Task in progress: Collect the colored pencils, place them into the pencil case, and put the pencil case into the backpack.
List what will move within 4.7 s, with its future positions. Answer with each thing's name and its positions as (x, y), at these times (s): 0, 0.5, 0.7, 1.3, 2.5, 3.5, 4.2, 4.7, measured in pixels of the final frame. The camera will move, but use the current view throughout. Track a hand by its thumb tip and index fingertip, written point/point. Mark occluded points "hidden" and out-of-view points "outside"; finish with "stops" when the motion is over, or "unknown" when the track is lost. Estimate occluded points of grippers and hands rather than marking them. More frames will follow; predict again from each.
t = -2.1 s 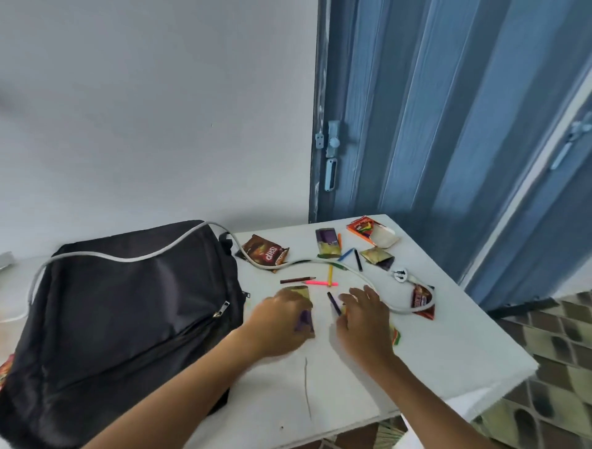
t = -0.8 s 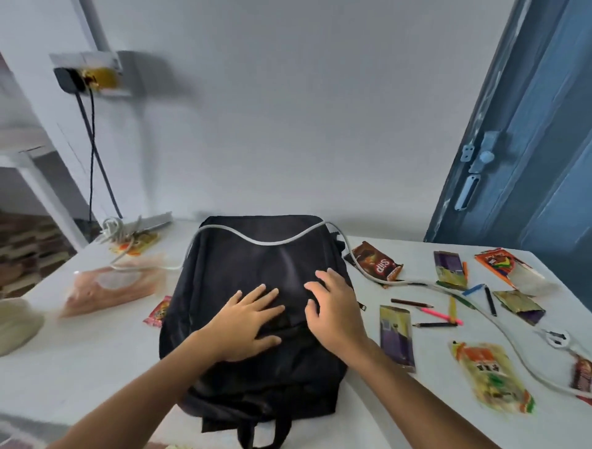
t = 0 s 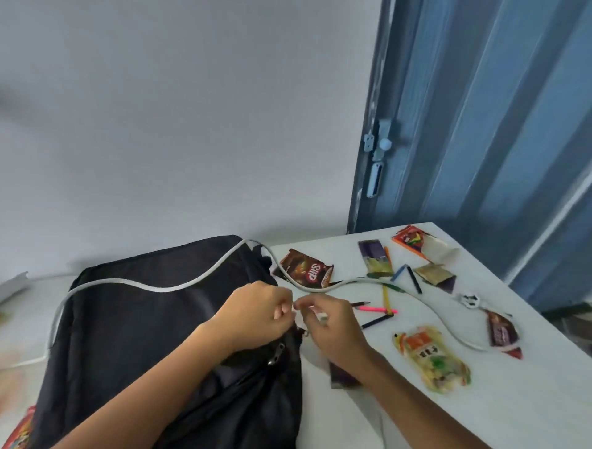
bunch of colored pencils: (385, 299) (385, 299) (385, 299) (385, 299) (370, 292) (361, 303) (346, 313) (330, 325)
purple and yellow snack packet: (375, 257) (375, 257) (375, 257) (380, 244) stops
left hand: (292, 310)/(286, 315) (367, 283)/(364, 267) (379, 277)/(376, 257) (383, 250)/(380, 241) (369, 264)/(390, 271) (361, 274)/(371, 277) (336, 286)/(356, 285) (339, 308)/(338, 300)
right hand: (303, 308)/(292, 305) (422, 253)/(412, 252) (403, 252)/(385, 247) (407, 245)/(402, 242) (372, 272)/(369, 260) (376, 269)/(376, 268) (358, 285)/(356, 284) (366, 304)/(367, 300)

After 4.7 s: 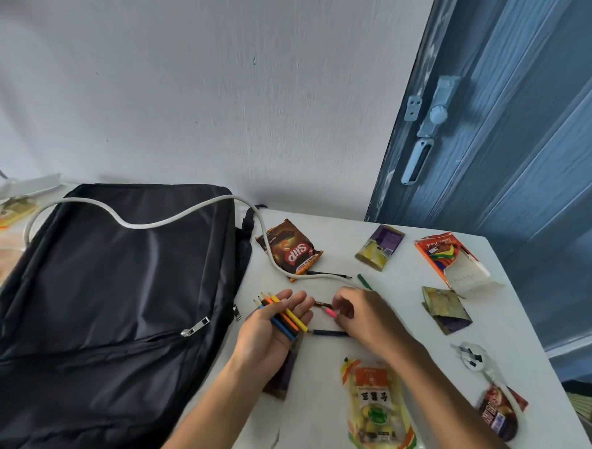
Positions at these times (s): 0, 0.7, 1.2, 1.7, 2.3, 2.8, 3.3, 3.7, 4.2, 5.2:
bunch of colored pencils: (283, 316) (285, 315) (285, 314) (281, 318) (280, 317) (277, 307) (290, 316) (287, 316) (293, 325) (301, 317)
left hand: (290, 304)/(298, 294) (273, 289)/(295, 292) (270, 288)/(292, 290) (264, 294)/(287, 294) (257, 294)/(286, 296) (242, 285)/(303, 292) (285, 302)/(297, 295) (268, 292)/(295, 293) (262, 275)/(314, 282) (307, 303)/(316, 291)
right hand: (329, 310)/(331, 306) (325, 309)/(325, 304) (329, 294)/(334, 300) (311, 297)/(312, 284) (312, 288)/(299, 284) (265, 314)/(275, 310) (333, 267)/(330, 263) (337, 259)/(336, 255) (291, 301)/(266, 316) (347, 273)/(358, 264)

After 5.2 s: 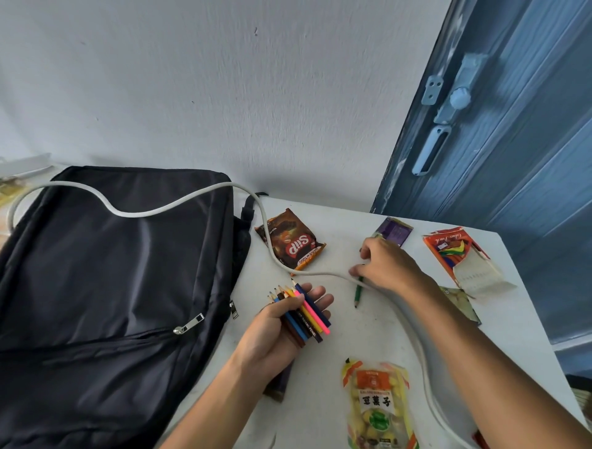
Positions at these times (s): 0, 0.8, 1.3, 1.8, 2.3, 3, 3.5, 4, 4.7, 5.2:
bunch of colored pencils: (302, 314) (298, 306) (304, 314) (322, 322) (339, 317) (369, 286) (405, 312) (420, 334) (433, 329) (468, 336)
left hand: (308, 301)/(318, 288) (269, 273)/(309, 281) (310, 301)/(326, 290) (327, 296)/(339, 295) (345, 286)/(349, 287) (391, 298)/(381, 274) (413, 353)/(402, 241) (417, 364)/(440, 274) (418, 338)/(455, 262) (467, 363)/(522, 283)
right hand: (351, 268)/(363, 260) (320, 259)/(324, 260) (309, 290)/(315, 286) (334, 308)/(329, 298) (380, 295)/(373, 286) (392, 278)/(400, 258) (398, 323)/(395, 309) (418, 319)/(412, 320) (434, 347)/(438, 322) (471, 350)/(487, 354)

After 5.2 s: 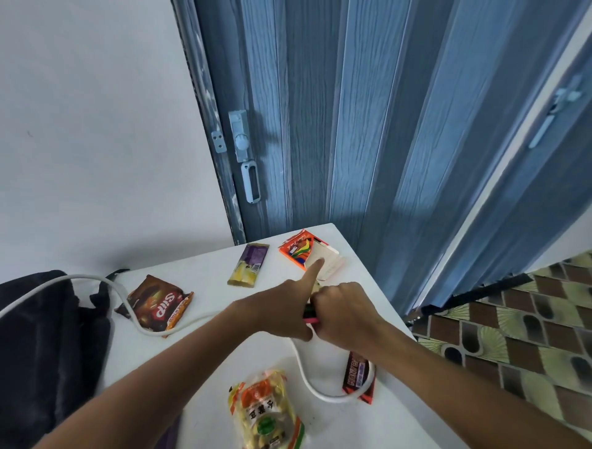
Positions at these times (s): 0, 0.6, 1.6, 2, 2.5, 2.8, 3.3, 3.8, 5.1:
bunch of colored pencils: (310, 313) (347, 270) (303, 245) (269, 270) (221, 324) (202, 345) (200, 361) (204, 364) (207, 369)
red colour pencil box: (304, 250) (312, 254) (286, 262) (254, 289) (211, 373) (202, 399) (211, 414) (213, 419) (221, 434)
left hand: (314, 334)/(326, 257) (291, 262)/(317, 227) (293, 285)/(281, 230) (266, 316)/(241, 258) (182, 370)/(207, 348) (172, 362)/(205, 354) (201, 372)/(212, 367) (208, 374)/(215, 373) (219, 381)/(225, 382)
right hand: (316, 322)/(324, 320) (359, 272)/(365, 271) (322, 225)/(322, 234) (308, 251)/(300, 255) (224, 288)/(230, 294) (191, 306)/(201, 311) (187, 330)/(195, 329) (206, 330)/(201, 335) (208, 345)/(191, 350)

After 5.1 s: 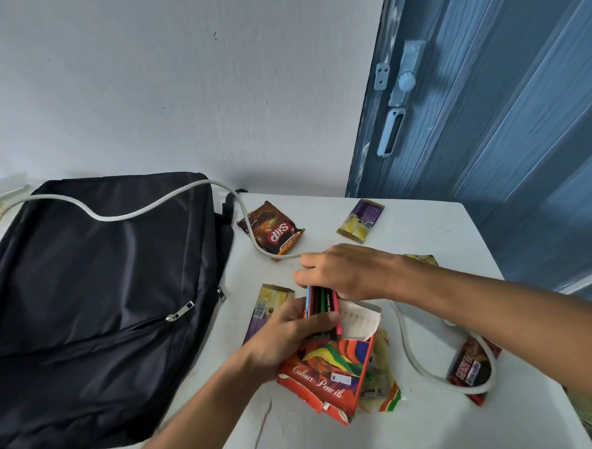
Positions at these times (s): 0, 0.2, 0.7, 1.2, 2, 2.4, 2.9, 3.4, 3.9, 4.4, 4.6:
bunch of colored pencils: (323, 304) (320, 301) (318, 299) (322, 304) (328, 302) (330, 286) (321, 279) (311, 272) (310, 267) (303, 271) (306, 263)
red colour pencil box: (328, 366) (325, 369) (323, 368) (326, 372) (334, 346) (332, 331) (324, 322) (319, 307) (319, 305) (317, 297) (315, 289)
left hand: (341, 319)/(337, 322) (337, 321)/(334, 323) (334, 321)/(332, 321) (339, 324)/(336, 325) (333, 296)/(337, 311) (314, 283)/(337, 301) (310, 276)/(343, 289) (287, 244)/(344, 265) (290, 255)/(345, 274) (280, 244)/(340, 270) (305, 250)/(341, 263)
right hand: (322, 282)/(308, 281) (326, 289)/(308, 282) (326, 288)/(303, 282) (301, 272)/(307, 288) (297, 261)/(313, 271) (293, 241)/(320, 253) (283, 232)/(303, 241) (276, 220)/(297, 229) (279, 217)/(303, 229) (275, 224)/(298, 235) (279, 221)/(301, 228)

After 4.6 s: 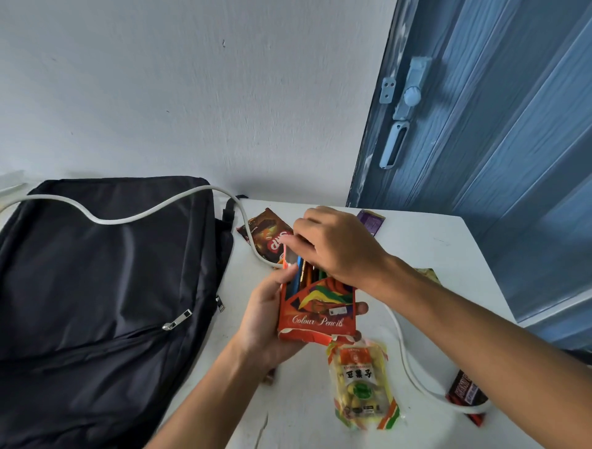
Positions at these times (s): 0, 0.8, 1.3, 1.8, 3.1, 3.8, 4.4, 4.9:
bunch of colored pencils: (308, 275) (313, 264) (307, 263) (301, 267) (307, 316) (309, 317) (310, 321) (318, 322)
red colour pencil box: (317, 303) (316, 306) (309, 306) (307, 309) (309, 356) (311, 353) (319, 361) (329, 355)
left hand: (309, 263)/(343, 277) (314, 279)/(318, 276) (310, 278)/(311, 277) (308, 285)/(308, 280) (308, 324)/(312, 321) (300, 318)/(312, 317) (300, 327)/(310, 323) (309, 322)/(318, 308)
right hand: (283, 231)/(304, 239) (303, 234)/(293, 220) (321, 242)/(301, 226) (303, 257)/(290, 240) (309, 303)/(338, 258) (327, 306)/(316, 298) (336, 316)/(337, 299) (331, 305)/(342, 307)

